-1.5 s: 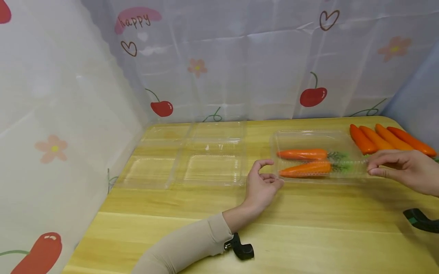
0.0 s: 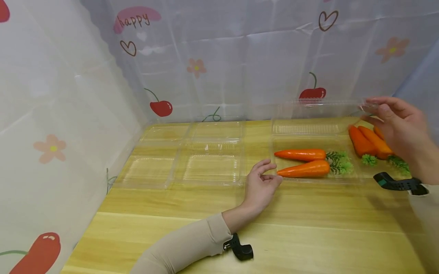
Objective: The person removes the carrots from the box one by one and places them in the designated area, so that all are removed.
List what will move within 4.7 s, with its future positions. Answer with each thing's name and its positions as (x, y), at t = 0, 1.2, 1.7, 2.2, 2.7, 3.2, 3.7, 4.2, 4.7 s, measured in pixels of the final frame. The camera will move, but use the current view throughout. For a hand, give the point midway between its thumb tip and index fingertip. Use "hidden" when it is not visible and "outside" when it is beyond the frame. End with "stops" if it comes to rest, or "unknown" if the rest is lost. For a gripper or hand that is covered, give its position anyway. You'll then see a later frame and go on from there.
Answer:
right hand: (374, 105) (349, 99) (336, 110) (331, 120) (335, 117) (335, 115) (318, 129) (308, 143) (304, 153)

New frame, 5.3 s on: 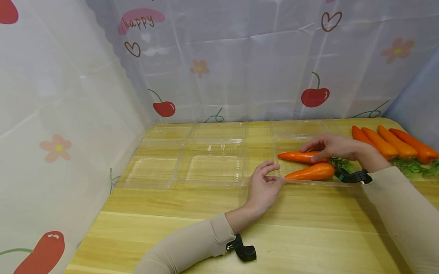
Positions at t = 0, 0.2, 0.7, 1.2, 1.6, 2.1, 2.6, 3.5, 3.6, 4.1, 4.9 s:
orange carrot with green leaves: (306, 158) (306, 158) (306, 157) (306, 147) (311, 141) (334, 142) (358, 152) (393, 167) (395, 169) (403, 179) (404, 187)
right hand: (306, 156) (306, 157) (307, 157) (309, 149) (313, 142) (335, 141) (358, 149) (393, 161) (396, 164) (403, 175) (406, 178)

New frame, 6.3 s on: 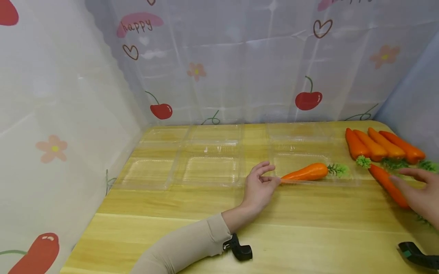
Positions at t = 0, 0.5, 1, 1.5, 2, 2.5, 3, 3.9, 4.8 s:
orange carrot with green leaves: (307, 173) (307, 173) (307, 173) (307, 173) (307, 173) (307, 173) (306, 174) (304, 164) (347, 138)
right hand: (395, 171) (371, 161) (344, 154) (324, 158) (315, 161) (311, 166) (311, 174) (312, 167) (351, 139)

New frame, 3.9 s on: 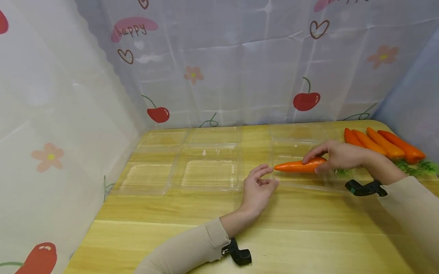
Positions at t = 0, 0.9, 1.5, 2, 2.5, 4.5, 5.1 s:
orange carrot with green leaves: (303, 167) (346, 140) (381, 150) (408, 162) (427, 179) hidden (419, 188)
right hand: (311, 169) (350, 141) (387, 148) (418, 158) (422, 156) (385, 163) (349, 168)

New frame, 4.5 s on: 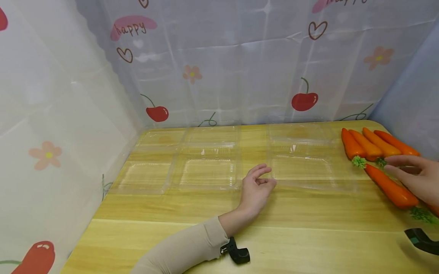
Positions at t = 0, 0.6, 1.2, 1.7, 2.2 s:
large clear plastic clamshell box: (305, 161) (306, 161) (295, 160) (285, 160) hidden
left hand: (276, 175) (276, 176) (267, 176) (259, 176) unknown
right hand: (381, 162) (346, 167) (335, 166) (325, 163) unknown

